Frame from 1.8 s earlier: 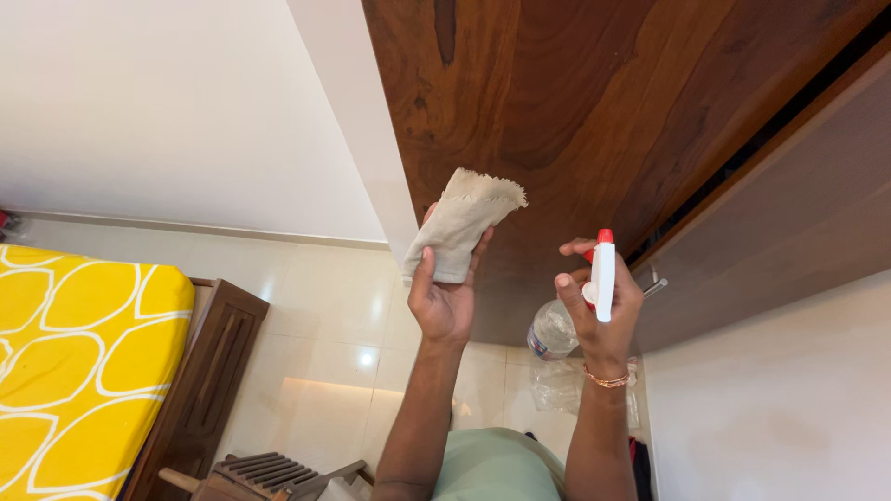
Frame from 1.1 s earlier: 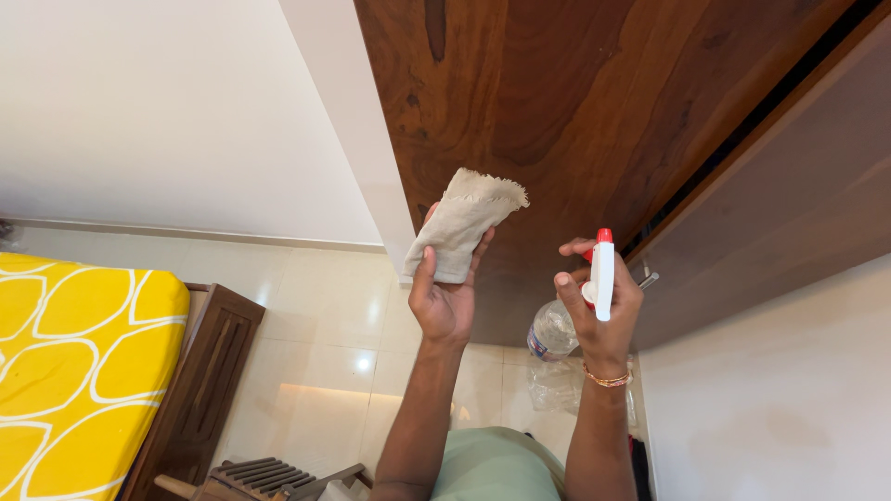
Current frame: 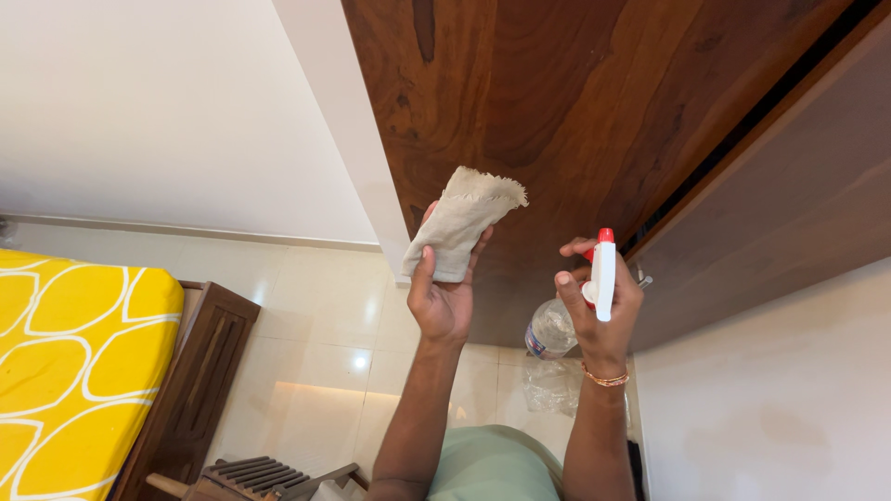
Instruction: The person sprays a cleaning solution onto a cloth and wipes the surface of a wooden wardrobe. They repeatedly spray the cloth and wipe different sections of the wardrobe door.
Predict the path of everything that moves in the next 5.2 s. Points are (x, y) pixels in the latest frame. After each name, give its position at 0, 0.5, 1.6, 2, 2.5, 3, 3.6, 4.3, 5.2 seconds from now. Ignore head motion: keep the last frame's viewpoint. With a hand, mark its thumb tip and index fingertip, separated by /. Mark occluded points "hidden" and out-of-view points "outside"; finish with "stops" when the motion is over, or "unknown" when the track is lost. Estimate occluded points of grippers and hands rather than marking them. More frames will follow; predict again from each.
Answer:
beige cleaning cloth: (464, 218) (462, 217) (419, 218) (372, 224) (392, 230) (466, 150) (483, 160) (518, 172) (439, 107)
clear spray bottle with red and white trigger: (572, 306) (574, 303) (541, 301) (499, 300) (535, 331) (565, 349) (584, 356) (572, 358) (549, 273)
left hand: (424, 247)/(438, 203) (422, 246)/(435, 202) (383, 248)/(392, 205) (336, 257)/(343, 212) (357, 260)/(367, 217) (506, 200)/(488, 154) (524, 191)/(518, 152) (527, 214)/(543, 189) (464, 151)/(475, 117)
right hand: (558, 272)/(575, 250) (565, 266)/(581, 256) (522, 275)/(536, 257) (471, 280)/(484, 263) (527, 298)/(536, 284) (553, 319)/(567, 294) (570, 328)/(582, 304) (557, 333)/(568, 307) (537, 229)/(555, 204)

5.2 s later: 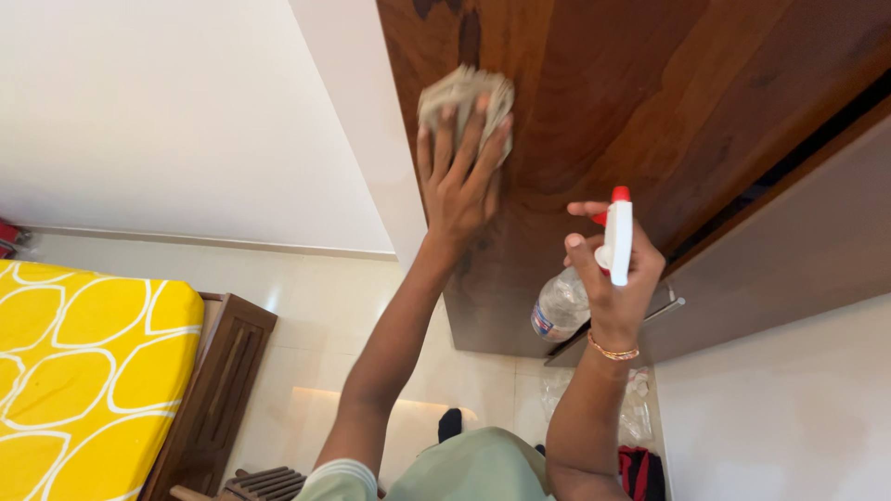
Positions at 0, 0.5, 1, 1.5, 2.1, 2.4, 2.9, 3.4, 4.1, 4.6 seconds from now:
beige cleaning cloth: (466, 111) (462, 179) (485, 154) (509, 88) (524, 114) (525, 141) (514, 183) (529, 253) (649, 463) outside
clear spray bottle with red and white trigger: (582, 281) (547, 289) (550, 303) (584, 300) (597, 299) (590, 302) (568, 315) (582, 366) outside outside
left hand: (490, 156)/(503, 121) (471, 211)/(485, 185) (497, 201)/(514, 171) (533, 144)/(537, 104) (572, 168)/(554, 126) (546, 176)/(548, 171) (502, 219)/(500, 208) (484, 255)/(500, 241) (613, 439)/(631, 417) outside
right hand: (570, 236)/(588, 210) (541, 242)/(562, 218) (543, 262)/(561, 235) (565, 264)/(579, 235) (577, 263)/(589, 233) (573, 266)/(584, 238) (560, 276)/(580, 253) (596, 332)/(624, 316) outside outside

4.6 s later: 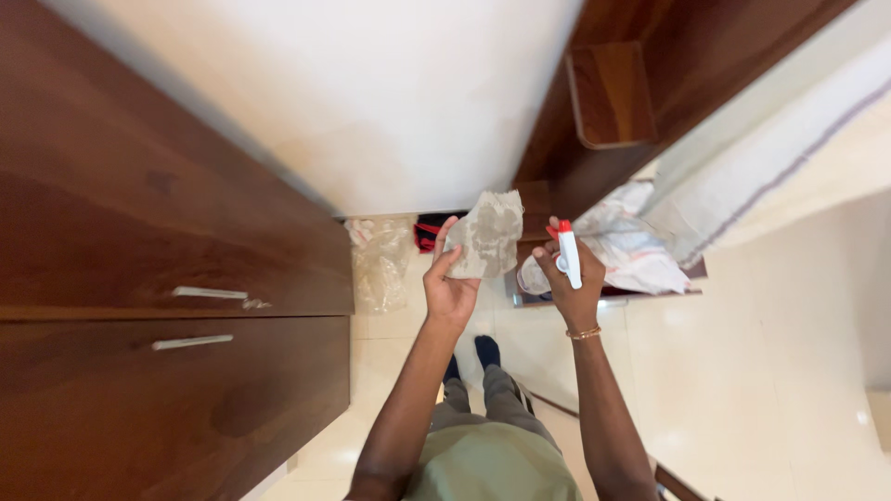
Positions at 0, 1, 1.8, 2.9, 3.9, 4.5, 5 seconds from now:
beige cleaning cloth: (484, 235) (565, 154) (516, 178) (113, 305) outside outside outside
clear spray bottle with red and white trigger: (551, 266) (659, 77) (647, 84) hidden hidden hidden hidden
left hand: (457, 249)/(452, 216) (540, 161)/(533, 131) (492, 194)/(477, 153) outside outside outside outside
right hand: (534, 250)/(550, 237) (677, 12)/outside (647, 86)/(705, 47) (150, 289)/(125, 239) outside outside outside

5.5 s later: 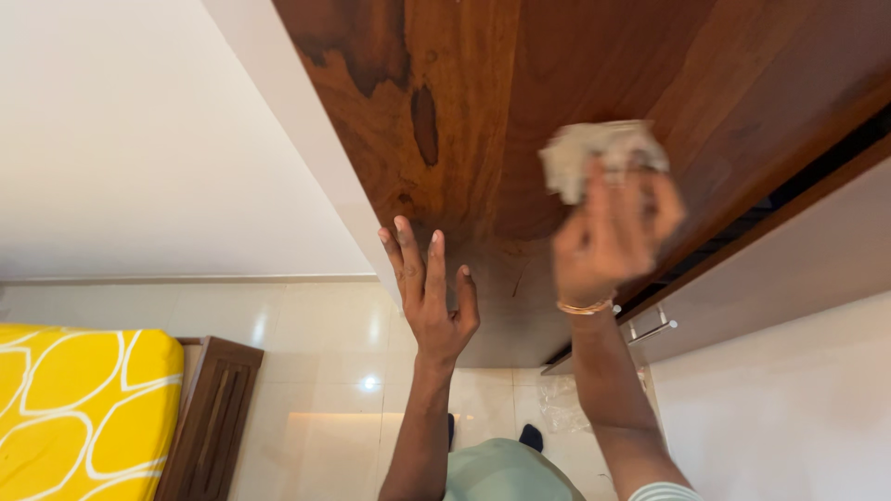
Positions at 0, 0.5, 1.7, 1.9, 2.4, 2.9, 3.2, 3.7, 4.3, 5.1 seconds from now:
beige cleaning cloth: (601, 156) (660, 202) (647, 206) (587, 203) (592, 185) (654, 167) (532, 207) (597, 158) (667, 171) (669, 128)
left hand: (458, 266)/(440, 231) (457, 269)/(436, 233) (473, 240)/(477, 208) (471, 241)/(477, 207) (477, 247)/(488, 211) (478, 241)/(485, 202) (464, 243)/(470, 206) (454, 243)/(465, 205) (469, 238)/(477, 204) (468, 240)/(476, 205)
right hand: (604, 202)/(597, 162) (656, 239)/(666, 204) (655, 221)/(679, 202) (570, 206)/(564, 205) (549, 221)/(560, 196) (645, 188)/(650, 171) (507, 215)/(509, 215) (594, 178)/(582, 156) (659, 188)/(644, 174) (658, 154)/(642, 135)

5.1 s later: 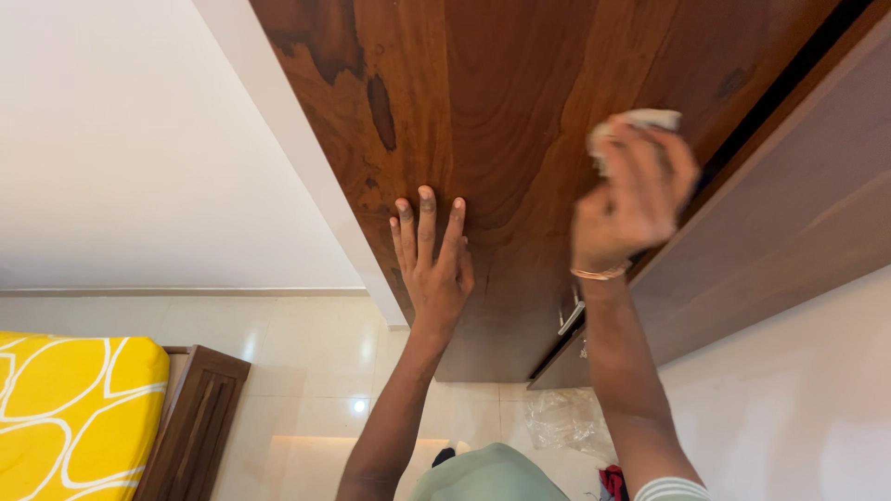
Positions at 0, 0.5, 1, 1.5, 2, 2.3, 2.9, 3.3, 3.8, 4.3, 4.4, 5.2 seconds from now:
beige cleaning cloth: (629, 134) (615, 166) (588, 206) (476, 193) (673, 171) (654, 155) (637, 188) (578, 228) (532, 197) (577, 181) (507, 197) (492, 241)
left hand: (455, 235)/(461, 201) (459, 239)/(463, 202) (463, 242)/(464, 205) (457, 244)/(457, 207) (457, 244)/(460, 206) (458, 244)/(461, 207) (458, 246)/(454, 207) (460, 246)/(453, 206) (460, 249)/(458, 208) (456, 253)/(455, 212) (454, 256)/(453, 216) (462, 251)/(460, 234)
right hand: (622, 157)/(606, 139) (604, 178)/(591, 168) (573, 217)/(567, 213) (452, 216)/(448, 209) (641, 181)/(633, 167) (609, 177)/(607, 156) (618, 213)/(607, 195) (556, 251)/(550, 234) (493, 245)/(506, 211) (533, 225)/(548, 188) (500, 244)/(492, 215) (526, 253)/(511, 240)

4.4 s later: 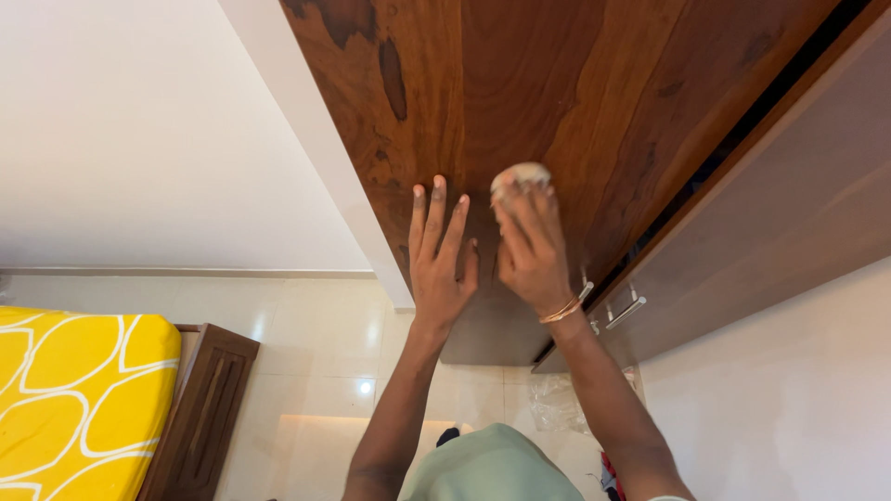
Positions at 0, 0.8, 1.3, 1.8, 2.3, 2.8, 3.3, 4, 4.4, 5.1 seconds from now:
beige cleaning cloth: (521, 181) (505, 224) (515, 203) (512, 192) (482, 156) (463, 197) (466, 207) (424, 175) (438, 206) (498, 196)
left hand: (466, 240)/(466, 198) (474, 234)/(473, 217) (490, 241)/(506, 223) (506, 202)/(512, 185) (494, 186)/(498, 156) (469, 218)/(471, 194) (469, 224)/(478, 201) (435, 203)/(430, 177) (448, 223)/(443, 198) (495, 220)/(498, 196)
right hand: (512, 228)/(505, 198) (539, 237)/(525, 223) (536, 197)/(522, 192) (550, 222)/(537, 201) (521, 223)/(530, 193) (523, 222)/(532, 194) (533, 220)/(545, 194) (536, 222)/(550, 196) (540, 227)/(549, 202) (548, 229)/(552, 207)

